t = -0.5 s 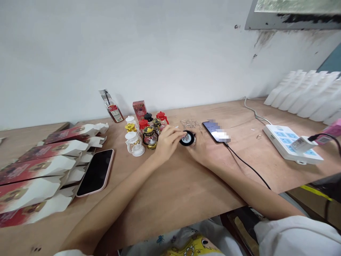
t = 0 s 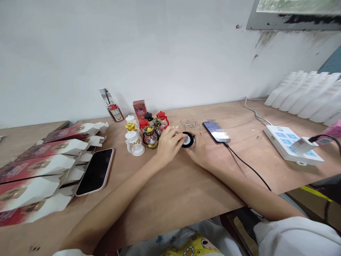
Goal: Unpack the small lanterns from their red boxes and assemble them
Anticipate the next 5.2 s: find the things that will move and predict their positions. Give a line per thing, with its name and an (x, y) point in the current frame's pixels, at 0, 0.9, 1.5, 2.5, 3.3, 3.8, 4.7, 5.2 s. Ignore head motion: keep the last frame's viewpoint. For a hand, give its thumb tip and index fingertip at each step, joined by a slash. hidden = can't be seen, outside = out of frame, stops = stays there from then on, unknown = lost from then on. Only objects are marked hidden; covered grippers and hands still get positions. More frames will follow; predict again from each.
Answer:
small black lantern: (188, 140) (197, 129) (195, 131) (181, 149) (181, 151) (184, 148) (182, 149) (168, 154)
left hand: (186, 138)/(187, 137) (187, 144)/(188, 135) (181, 143)/(178, 145) (179, 151)/(178, 155) (184, 154)/(174, 144) (182, 146)/(180, 143) (176, 147)/(174, 141) (166, 149)/(170, 150)
right hand: (184, 142)/(187, 133) (192, 133)/(199, 124) (189, 136)/(196, 126) (177, 151)/(179, 142) (177, 153)/(180, 144) (179, 151)/(182, 139) (179, 150)/(180, 139) (175, 159)/(174, 142)

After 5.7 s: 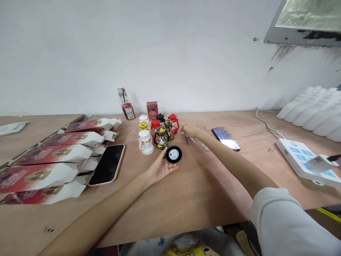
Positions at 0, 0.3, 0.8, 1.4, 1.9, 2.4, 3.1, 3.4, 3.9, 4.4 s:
left hand: (168, 146)/(175, 152) (167, 147)/(174, 154) (167, 148)/(174, 153) (168, 148)/(174, 154) (170, 148)/(175, 154) (169, 148)/(174, 154) (171, 149)/(174, 153) (174, 151)/(174, 152) (176, 153)/(176, 152) (178, 158)/(175, 153)
right hand: (186, 133)/(181, 134) (186, 131)/(181, 131) (186, 148)/(181, 144) (185, 148)/(185, 149) (186, 150)/(187, 149) (186, 146)/(188, 148) (179, 153)/(181, 155) (179, 154)/(181, 155) (178, 159)/(187, 152) (199, 133)/(199, 133)

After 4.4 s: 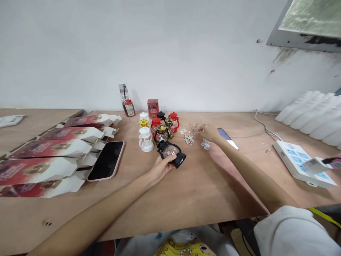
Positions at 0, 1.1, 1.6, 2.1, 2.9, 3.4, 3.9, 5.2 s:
right hand: (198, 132)/(198, 132) (200, 127)/(202, 125) (203, 125)/(205, 123) (201, 127)/(203, 124) (200, 124)/(203, 123) (201, 123)/(203, 121) (204, 128)/(204, 122) (203, 135)/(203, 134)

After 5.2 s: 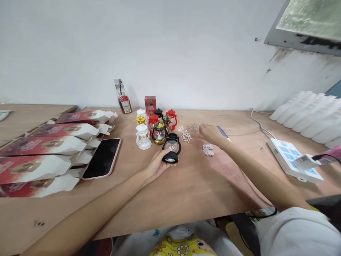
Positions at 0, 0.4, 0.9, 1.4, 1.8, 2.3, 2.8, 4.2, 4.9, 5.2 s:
small black lantern: (172, 148) (174, 146) (175, 147) (175, 148) (175, 148) (176, 148) (168, 149) (161, 153) stops
thin metal wire handle: hidden hidden hidden hidden hidden (199, 123) (184, 141) (180, 153) stops
left hand: (170, 150)/(172, 151) (170, 149)/(172, 148) (171, 150)/(173, 149) (172, 150)/(173, 149) (172, 150)/(173, 149) (173, 152)/(174, 146) (162, 150)/(161, 151) (155, 147)/(153, 150) stops
right hand: (201, 133)/(200, 132) (207, 124)/(208, 127) (207, 121)/(209, 123) (204, 118)/(205, 122) (198, 121)/(197, 123) (201, 117)/(200, 120) (187, 142)/(192, 146) (173, 161)/(176, 145) stops

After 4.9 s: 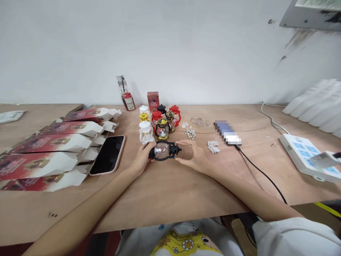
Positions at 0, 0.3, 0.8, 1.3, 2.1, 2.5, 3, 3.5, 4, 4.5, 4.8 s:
small black lantern: (164, 150) (164, 151) (164, 151) (165, 151) (172, 146) (180, 145) (189, 137) stops
red cardboard box: (72, 129) (72, 129) (72, 129) (72, 129) (72, 129) (72, 129) (72, 129) (114, 134) (147, 137) (158, 157) (155, 157)
thin metal wire handle: (184, 150) (184, 151) (184, 150) (184, 151) (188, 142) hidden hidden hidden hidden hidden hidden
left hand: (157, 143)/(157, 147) (158, 142)/(157, 147) (159, 143)/(158, 147) (158, 144)/(157, 147) (168, 154)/(163, 145) (176, 157)/(174, 147) (126, 139)/(130, 129) (105, 122)/(94, 114) (155, 160)/(169, 149) (177, 174)/(175, 165) (182, 176)/(176, 175)
right hand: (177, 159)/(180, 142) (177, 160)/(180, 142) (177, 160)/(178, 142) (178, 159)/(175, 143) (188, 146)/(182, 138) (181, 156)/(172, 148) (183, 152)/(178, 145) (183, 159)/(177, 153) (182, 169)/(184, 155) (184, 173)/(179, 149) (182, 162)/(180, 147)

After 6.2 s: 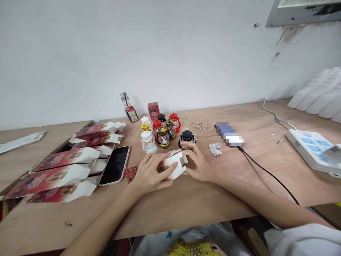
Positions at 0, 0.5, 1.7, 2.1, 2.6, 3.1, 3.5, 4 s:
small black lantern: (187, 140) (187, 140) (187, 140) (187, 140) (187, 140) (187, 140) (192, 134) (178, 140)
red cardboard box: (158, 169) (160, 164) (154, 170) (155, 169) (164, 163) (168, 162) (170, 166) (169, 160)
left hand: (170, 173)/(176, 164) (176, 174)/(173, 166) (175, 172)/(176, 164) (177, 173)/(179, 165) (172, 187)/(157, 159) (173, 171)/(163, 154) (178, 177)/(161, 158) (177, 173)/(162, 150)
right hand: (182, 166)/(178, 155) (185, 159)/(183, 155) (178, 171)/(180, 162) (176, 175)/(177, 159) (176, 189)/(169, 166) (186, 152)/(187, 135) (191, 142)/(204, 117) (179, 140)/(181, 131)

